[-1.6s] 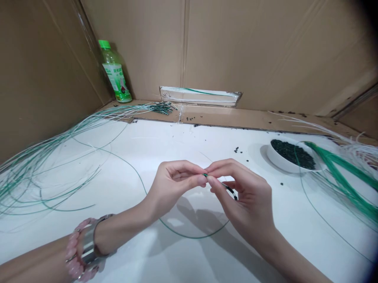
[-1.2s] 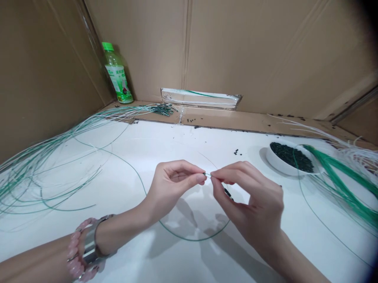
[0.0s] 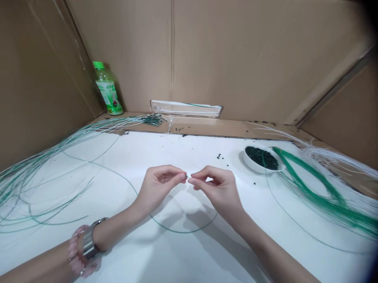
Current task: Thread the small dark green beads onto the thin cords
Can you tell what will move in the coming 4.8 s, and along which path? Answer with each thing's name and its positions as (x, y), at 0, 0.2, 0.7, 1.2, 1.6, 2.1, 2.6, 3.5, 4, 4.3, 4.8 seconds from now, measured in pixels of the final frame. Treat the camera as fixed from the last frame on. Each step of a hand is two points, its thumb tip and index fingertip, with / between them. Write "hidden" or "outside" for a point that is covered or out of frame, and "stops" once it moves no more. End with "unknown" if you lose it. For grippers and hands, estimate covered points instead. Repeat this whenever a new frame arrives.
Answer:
thin green cord: (165, 228) (164, 228) (165, 224) (165, 222) (172, 226) (172, 225) (174, 223) (173, 221) stops
left hand: (187, 175)/(186, 179) (187, 176)/(184, 179) (192, 174)/(187, 176) (215, 151)/(210, 149) (221, 156)/(220, 152) (219, 150)/(218, 149) (193, 165)/(192, 168) (190, 175)/(193, 179) (190, 177)/(191, 181) stops
right hand: (189, 180)/(192, 183) (187, 178)/(187, 178) (190, 175)/(188, 175) (197, 166)/(195, 169) (199, 167)/(197, 169) (207, 163)/(203, 166) (202, 172)/(199, 175) (196, 181)/(194, 185) (196, 183)/(193, 184) (196, 184)/(192, 185) (195, 181)/(192, 185)

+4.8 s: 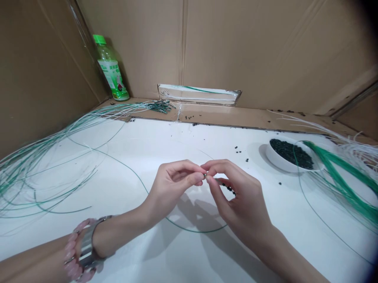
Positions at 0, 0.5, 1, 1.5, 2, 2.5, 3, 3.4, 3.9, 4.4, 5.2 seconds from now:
thin green cord: (181, 227) (181, 229) (182, 232) (181, 233) (181, 233) (181, 235) (181, 235) (181, 234) (182, 233) (184, 229) (180, 230)

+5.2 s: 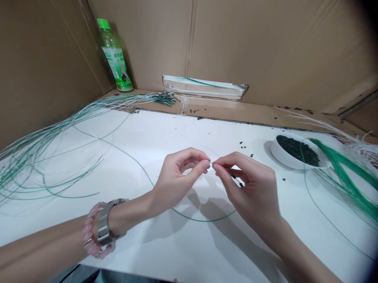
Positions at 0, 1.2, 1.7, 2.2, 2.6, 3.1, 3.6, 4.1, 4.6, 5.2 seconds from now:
thin green cord: (187, 218) (176, 211) (197, 228) (197, 232) (192, 226) (182, 222) (182, 217) stops
left hand: (209, 162)/(211, 165) (220, 129)/(216, 135) (248, 143)/(246, 140) unknown
right hand: (217, 167)/(216, 174) (217, 161)/(216, 163) (225, 156)/(220, 158) (230, 156)/(225, 158) (235, 153)/(228, 154) (218, 163)/(214, 167) (218, 169)/(215, 174) (214, 174)/(212, 175) stops

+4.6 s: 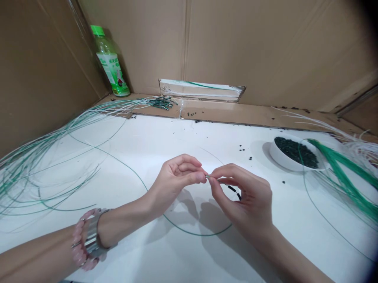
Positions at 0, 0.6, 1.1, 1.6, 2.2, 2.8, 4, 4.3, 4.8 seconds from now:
thin green cord: (180, 229) (180, 229) (179, 230) (180, 232) (178, 240) (177, 240) (176, 233) (173, 230) (178, 232)
left hand: (208, 175)/(200, 168) (207, 177)/(199, 170) (207, 175)/(204, 171) (206, 172)/(205, 175) (207, 174)/(206, 177) (205, 174)/(206, 178) (201, 164)/(200, 170) (203, 160)/(200, 163) (213, 139)/(207, 145)
right hand: (214, 180)/(211, 185) (214, 181)/(211, 187) (210, 179)/(211, 188) (218, 172)/(213, 176) (218, 177)/(215, 185) (217, 177)/(215, 185) (207, 170)/(202, 174) (209, 164)/(205, 167) (220, 159)/(214, 162)

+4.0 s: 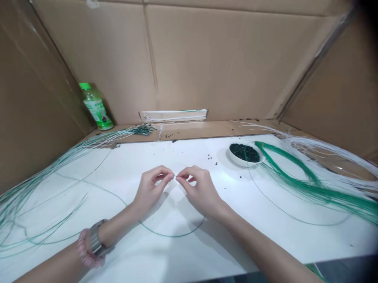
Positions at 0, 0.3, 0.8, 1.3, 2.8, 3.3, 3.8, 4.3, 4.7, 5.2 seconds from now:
thin green cord: (157, 233) (154, 231) (156, 229) (163, 231) (156, 229) (154, 226) (155, 227) (156, 226) (156, 227) (155, 230)
left hand: (173, 175)/(173, 179) (174, 171)/(173, 174) (179, 154)/(178, 159) (208, 153)/(208, 149) (171, 183)/(172, 182) (173, 186)/(174, 186) (170, 185)/(169, 181) (169, 187)/(164, 181) stops
right hand: (178, 178)/(175, 182) (179, 173)/(177, 176) (184, 168)/(181, 171) (181, 170)/(176, 174) (179, 184)/(178, 185) (177, 187)/(173, 187) (178, 188)/(175, 189) (176, 191)/(173, 190) (176, 189)/(173, 189) (178, 186)/(174, 187)

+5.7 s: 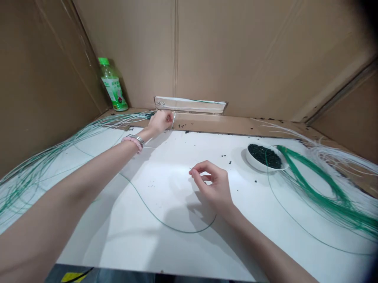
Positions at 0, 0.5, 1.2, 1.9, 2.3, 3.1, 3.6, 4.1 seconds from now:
thin green cord: (165, 225) (163, 221) (163, 220) (161, 218) (165, 221) (165, 228) stops
left hand: (174, 123)/(172, 121) (195, 113)/(194, 114) (253, 157)/(253, 160) (259, 154)/(256, 155) (215, 109)/(217, 114) (207, 142)/(208, 146) (188, 142)/(192, 146) (184, 175)/(191, 173)
right hand: (193, 172)/(192, 175) (191, 175)/(189, 177) (185, 185)/(186, 184) (186, 182)/(186, 182) (199, 166)/(197, 167) (186, 184)/(184, 185) (188, 177)/(188, 180) (193, 175)/(192, 179)

